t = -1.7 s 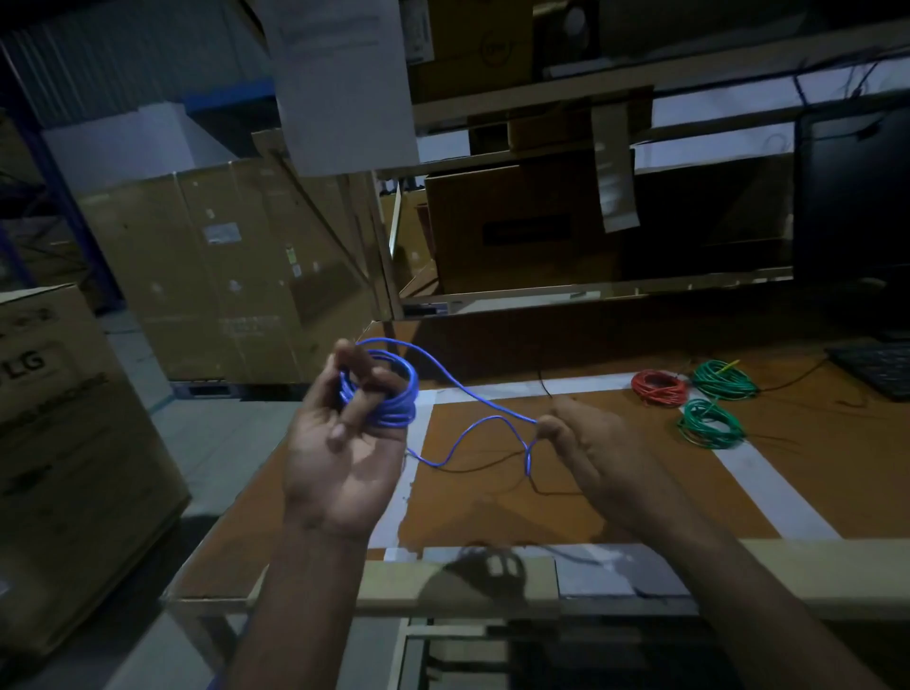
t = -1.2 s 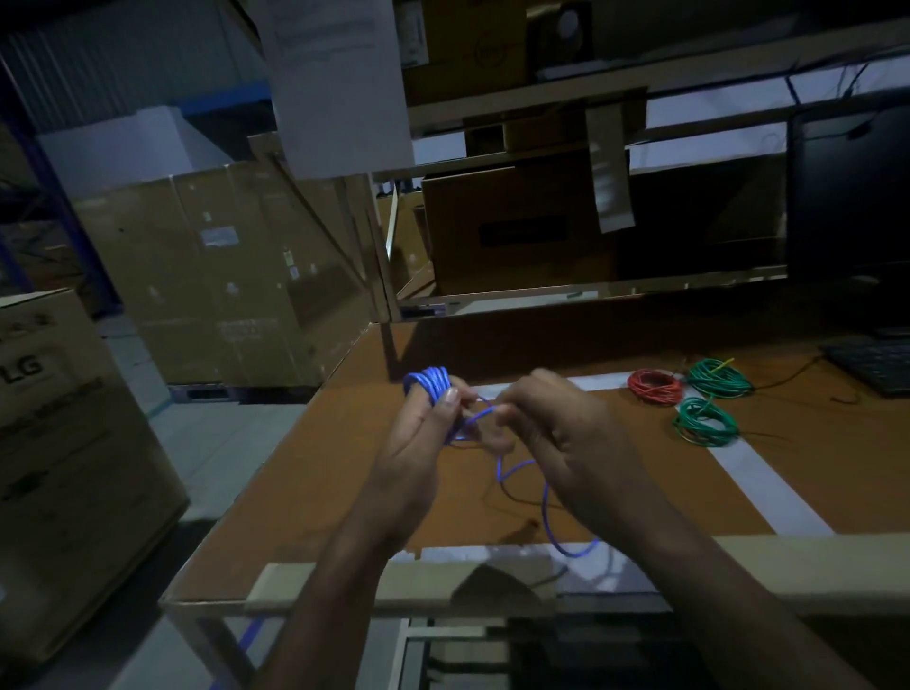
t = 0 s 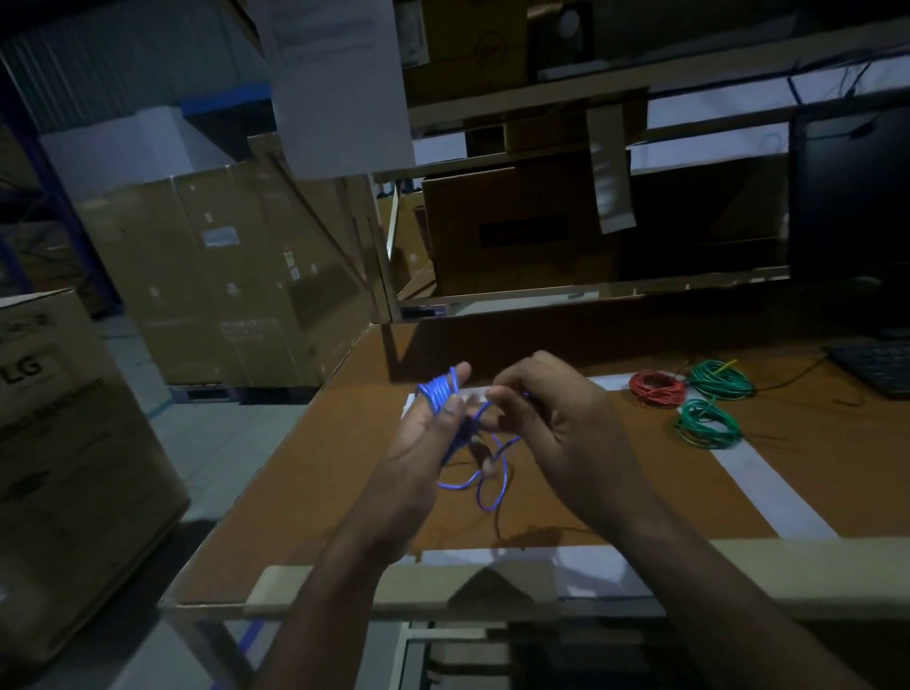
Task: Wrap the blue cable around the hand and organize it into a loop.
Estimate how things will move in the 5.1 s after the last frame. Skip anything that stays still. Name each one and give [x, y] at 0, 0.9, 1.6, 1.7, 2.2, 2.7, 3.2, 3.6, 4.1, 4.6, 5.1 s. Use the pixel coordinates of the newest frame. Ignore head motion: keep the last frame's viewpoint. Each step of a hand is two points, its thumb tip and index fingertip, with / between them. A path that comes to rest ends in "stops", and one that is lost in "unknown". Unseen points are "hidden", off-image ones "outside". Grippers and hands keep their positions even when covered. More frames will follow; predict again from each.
blue cable: [444, 403] [360, 389] [455, 410] [446, 406] [403, 398] [428, 396] [464, 433] [440, 422] [437, 399] [423, 398] [493, 424]
left hand: [461, 398]/[475, 371] [331, 338]/[350, 334] [468, 400]/[498, 425] [457, 398]/[484, 425] [371, 354]/[406, 342] [470, 407]/[459, 434] [501, 440]/[495, 462] [431, 384]/[445, 406] [400, 363]/[425, 377] [458, 402]/[464, 395] [524, 425]/[533, 441]
right hand: [493, 388]/[492, 394] [477, 458]/[475, 465] [509, 380]/[520, 390] [515, 386]/[522, 395] [472, 507]/[454, 467] [514, 454]/[504, 437] [571, 393]/[558, 374] [535, 403]/[548, 389] [541, 396]/[539, 409] [472, 463]/[476, 452] [515, 381]/[527, 386]

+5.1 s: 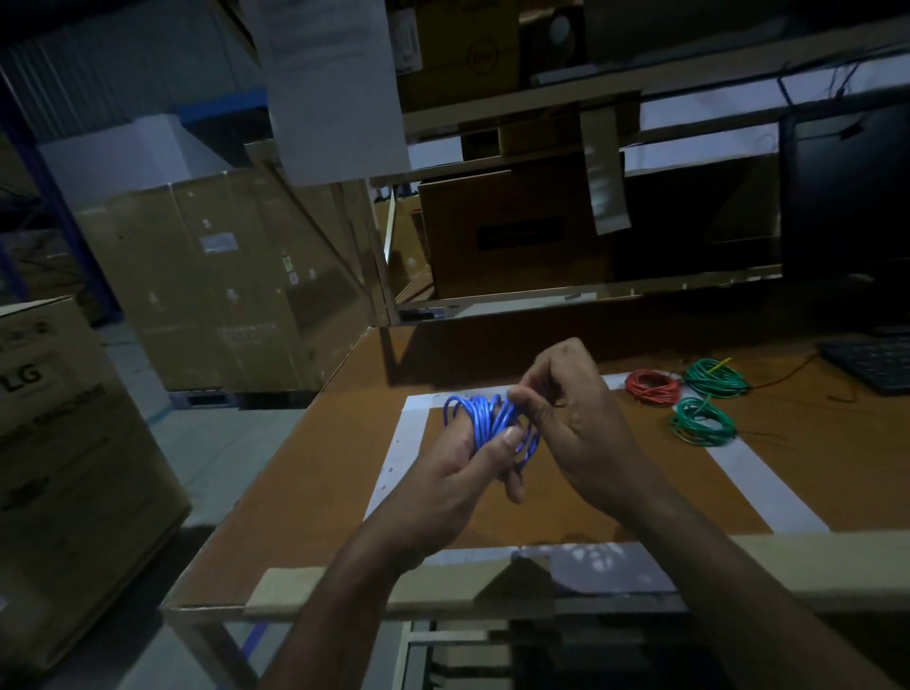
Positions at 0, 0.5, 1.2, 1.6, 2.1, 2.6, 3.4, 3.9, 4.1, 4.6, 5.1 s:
blue cable: [488, 424] [515, 436] [518, 423] [510, 426] [519, 444] [492, 431] [492, 423] [515, 441] [517, 417] [536, 422] [521, 390]
left hand: [518, 424]/[528, 440] [521, 410]/[525, 443] [530, 424]/[529, 401] [496, 415]/[494, 386] [512, 414]/[516, 376] [476, 405]/[478, 392] [504, 406]/[509, 404] [512, 421]/[527, 443] [509, 394]/[524, 411] [512, 388]/[533, 406] [504, 368]/[514, 388]
right hand: [508, 381]/[521, 386] [533, 372]/[514, 388] [539, 355]/[533, 371] [528, 353]/[520, 373] [513, 362]/[502, 392] [504, 425]/[505, 385] [514, 411]/[505, 388] [538, 428]/[517, 406] [533, 410]/[524, 385] [550, 405]/[534, 395] [571, 376]/[571, 367]

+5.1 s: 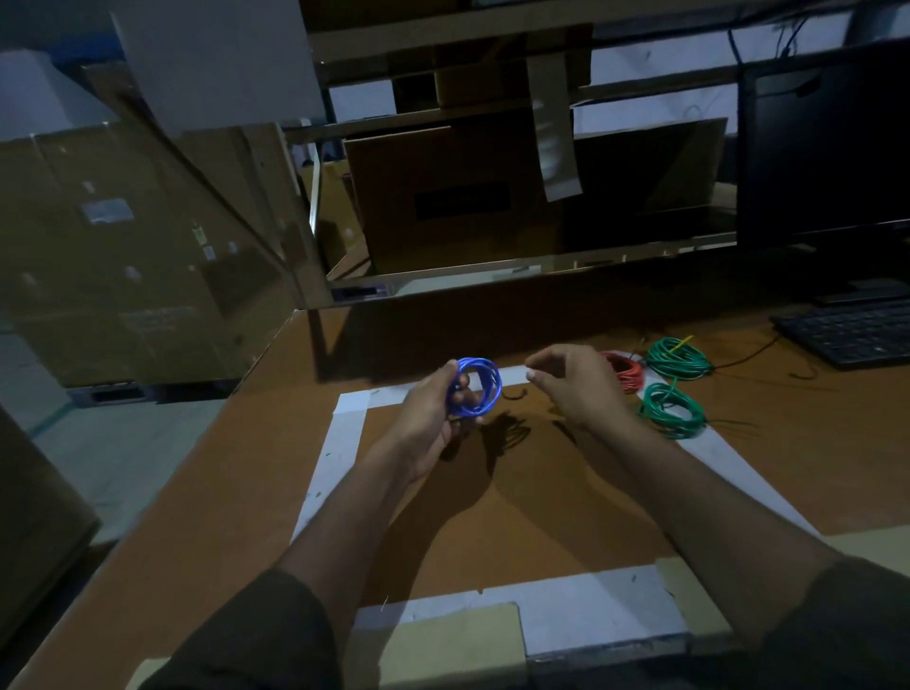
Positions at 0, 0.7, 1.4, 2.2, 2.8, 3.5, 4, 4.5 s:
blue cable: [473, 387] [438, 387] [405, 374] [388, 364] [430, 384] [439, 388] [455, 393] [474, 397]
black zip tie: [513, 390] [502, 374] [492, 379] [438, 405] [446, 390] [453, 379] [474, 382] [496, 393]
left hand: [452, 360]/[465, 386] [424, 358]/[440, 375] [384, 346]/[401, 355] [367, 334]/[385, 349] [400, 353]/[432, 367] [427, 353]/[439, 346] [443, 358]/[457, 353] [458, 360]/[479, 359]
right hand: [530, 364]/[529, 354] [518, 368]/[514, 341] [501, 381]/[493, 385] [480, 420]/[472, 437] [459, 406]/[451, 413] [475, 378]/[456, 369] [522, 346]/[509, 335] [534, 333]/[521, 332]

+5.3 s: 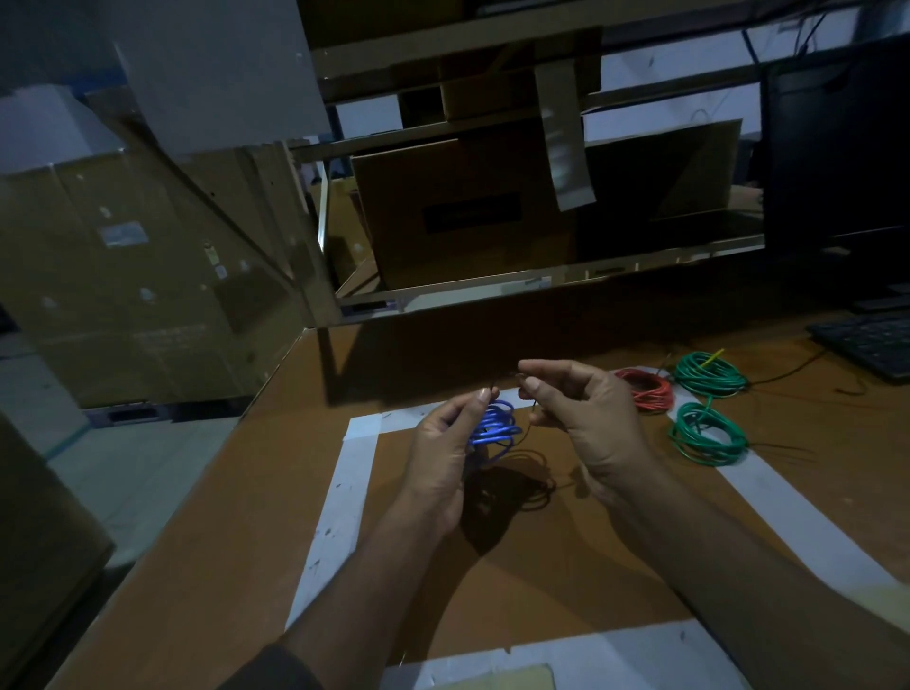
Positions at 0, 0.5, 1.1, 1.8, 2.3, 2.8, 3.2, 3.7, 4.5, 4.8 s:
blue cable: [492, 428] [488, 428] [490, 428] [493, 428] [492, 429] [480, 431] [472, 430] [455, 435] [483, 432] [508, 417]
black zip tie: [520, 437] [511, 439] [511, 442] [515, 445] [519, 446] [518, 408] [514, 404] [512, 420] [507, 455] hidden
left hand: [486, 391]/[497, 390] [485, 390]/[489, 387] [486, 393]/[493, 390] [488, 394]/[493, 391] [490, 395]/[499, 392] [461, 378]/[478, 394] [449, 375]/[473, 399] [404, 371]/[439, 406] [452, 379]/[488, 406] [511, 422]/[501, 401]
right hand: [529, 379]/[524, 360] [524, 384]/[520, 372] [520, 387]/[518, 376] [518, 392]/[514, 384] [514, 389]/[516, 374] [553, 360]/[546, 354] [555, 363]/[544, 361] [579, 352]/[570, 352] [496, 417]/[495, 418] [529, 396]/[524, 402]

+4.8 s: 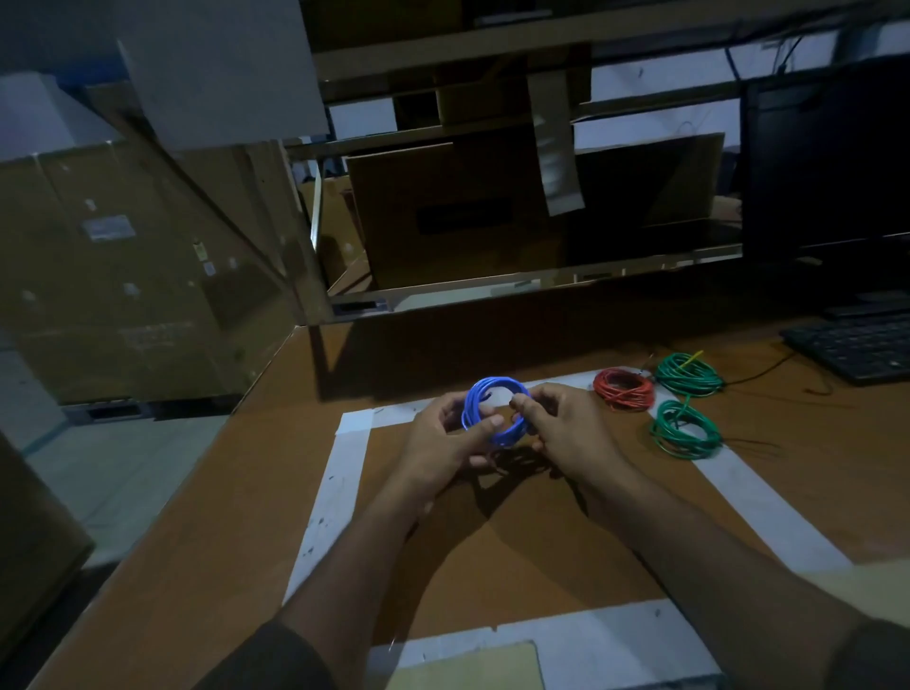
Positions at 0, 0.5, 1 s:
blue cable: [498, 411] [532, 424] [606, 422]
left hand: [500, 416]/[491, 396] [530, 416]/[530, 414] [604, 402]/[587, 406]
right hand: [518, 391]/[513, 398] [552, 402]/[554, 402] [634, 426]/[645, 381]

